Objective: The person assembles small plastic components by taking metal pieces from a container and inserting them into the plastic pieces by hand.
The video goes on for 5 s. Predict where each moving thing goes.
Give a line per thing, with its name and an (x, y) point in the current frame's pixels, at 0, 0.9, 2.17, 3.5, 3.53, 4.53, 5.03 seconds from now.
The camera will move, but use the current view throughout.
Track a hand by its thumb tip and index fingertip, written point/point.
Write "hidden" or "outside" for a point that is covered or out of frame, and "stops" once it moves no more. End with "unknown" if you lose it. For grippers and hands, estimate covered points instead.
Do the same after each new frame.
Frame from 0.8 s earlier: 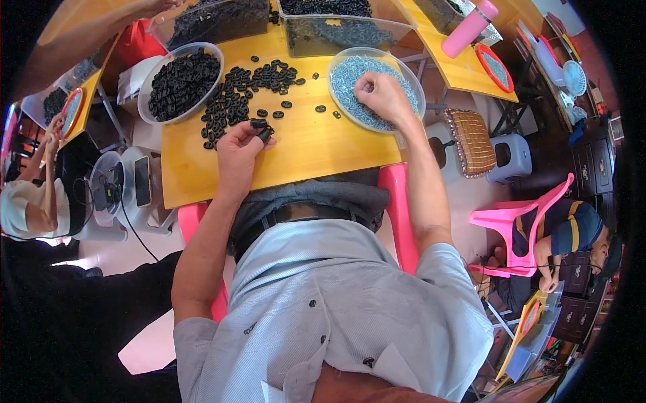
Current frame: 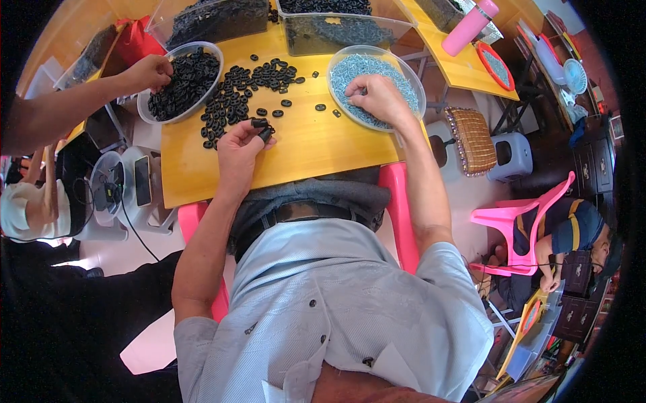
small metal spring: hidden hidden (351, 78) (279, 121) (278, 121) (284, 124) (290, 109)
right hand: (355, 98)/(353, 93) (358, 90)/(354, 88) (358, 82)/(353, 77) (289, 124)/(284, 118) (289, 124)/(284, 118) (291, 124)/(286, 116) (295, 110)/(295, 107)

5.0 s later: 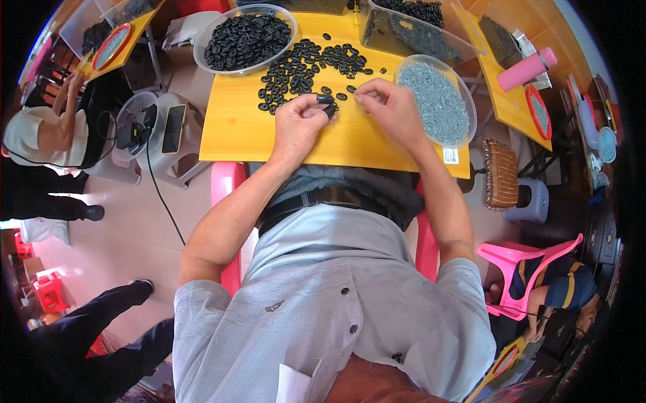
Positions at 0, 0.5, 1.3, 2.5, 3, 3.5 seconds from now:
black plastic housing pieces: (327, 104) (325, 101) (307, 92) (322, 101) stops
small metal spring: (354, 96) (337, 104) hidden hidden hidden hidden
left hand: (328, 113)/(331, 105) (326, 110)/(329, 102) (311, 98)/(314, 90) (324, 109)/(327, 100) stops
right hand: (360, 98)/(359, 95) (345, 105)/(343, 100) (357, 86)/(355, 82) (348, 100)/(343, 99) (344, 103)/(341, 100) (342, 106)/(339, 99)

